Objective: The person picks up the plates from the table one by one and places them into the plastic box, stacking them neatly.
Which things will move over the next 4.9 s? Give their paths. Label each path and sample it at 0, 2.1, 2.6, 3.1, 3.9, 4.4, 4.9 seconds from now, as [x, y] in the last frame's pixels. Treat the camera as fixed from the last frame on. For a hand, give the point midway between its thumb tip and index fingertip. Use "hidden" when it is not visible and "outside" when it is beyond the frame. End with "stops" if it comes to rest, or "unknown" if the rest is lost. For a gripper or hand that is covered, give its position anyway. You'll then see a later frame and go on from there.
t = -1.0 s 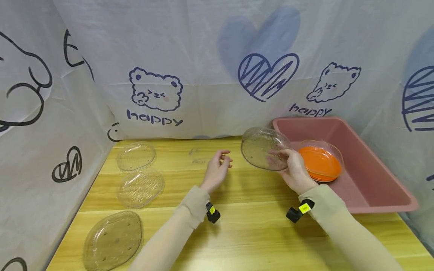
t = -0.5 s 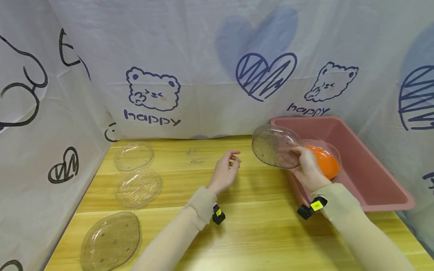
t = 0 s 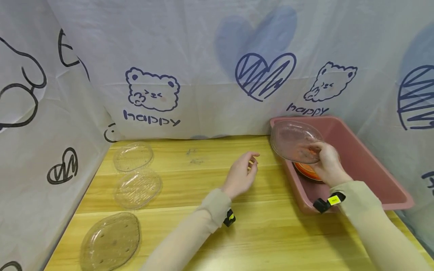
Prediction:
smoky transparent plastic plate: [297, 142] hidden hidden [323, 153] [318, 155] stops
left hand: [254, 157] [301, 194] stops

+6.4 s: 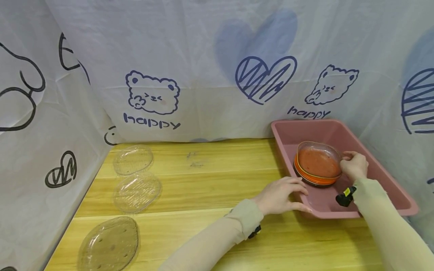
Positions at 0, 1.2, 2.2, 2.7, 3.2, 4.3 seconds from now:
left hand: [302, 199] [302, 198] [300, 195] [271, 178] [237, 170] [151, 187]
right hand: [336, 158] [334, 160] [330, 150] [310, 138] [275, 141] [209, 182]

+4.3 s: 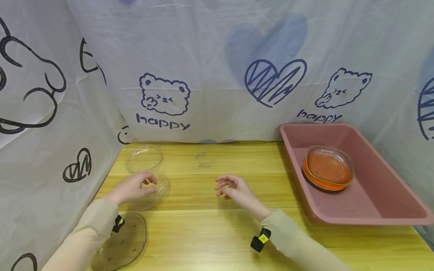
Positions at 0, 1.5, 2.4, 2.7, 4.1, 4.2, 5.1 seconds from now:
smoky textured plastic plate: [124, 241] [126, 239] [162, 226] [171, 223] [195, 215] [196, 214] [207, 201]
clear textured plastic plate: [149, 192] [149, 192] [159, 184] stops
left hand: [160, 185] [149, 207] [182, 199] [188, 201] [201, 190] [201, 188] [204, 178]
right hand: [217, 182] [207, 193] [217, 190] [220, 190] [227, 188] [228, 188] [237, 184]

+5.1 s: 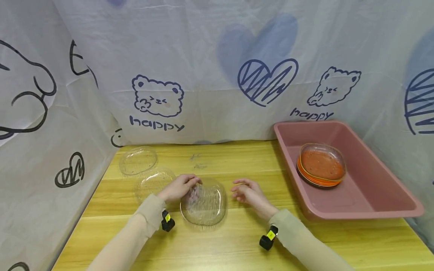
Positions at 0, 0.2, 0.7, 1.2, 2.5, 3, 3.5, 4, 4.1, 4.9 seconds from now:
smoky textured plastic plate: [203, 202] [205, 197] [212, 187] [217, 182] [228, 179] [229, 175] [231, 174] [233, 174] stops
left hand: [200, 179] [199, 176] [200, 170] [203, 167] [210, 166] [209, 167] [211, 168] stops
right hand: [232, 183] [234, 182] [237, 178] [240, 176] [243, 169] [243, 168] [238, 169] [239, 172] stops

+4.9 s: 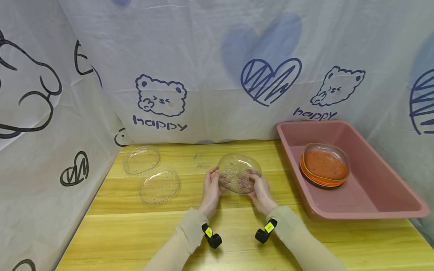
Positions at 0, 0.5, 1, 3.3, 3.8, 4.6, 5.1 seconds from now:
smoky textured plastic plate: [239, 173] [243, 170] [249, 163] hidden hidden [328, 157] [327, 159]
left hand: [217, 167] [216, 164] [221, 162] [302, 184] [311, 201] stops
right hand: [244, 171] [249, 169] [255, 163] unknown

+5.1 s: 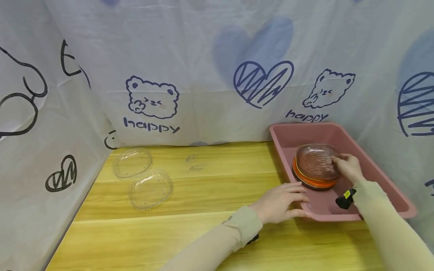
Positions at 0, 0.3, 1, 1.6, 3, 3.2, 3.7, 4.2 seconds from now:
left hand: [303, 204] [303, 204] [302, 204] [302, 205] [300, 198] [288, 187] [258, 173] [220, 159]
right hand: [327, 155] [330, 153] [333, 158] [330, 165] [333, 157] [327, 149] [301, 139] [261, 141]

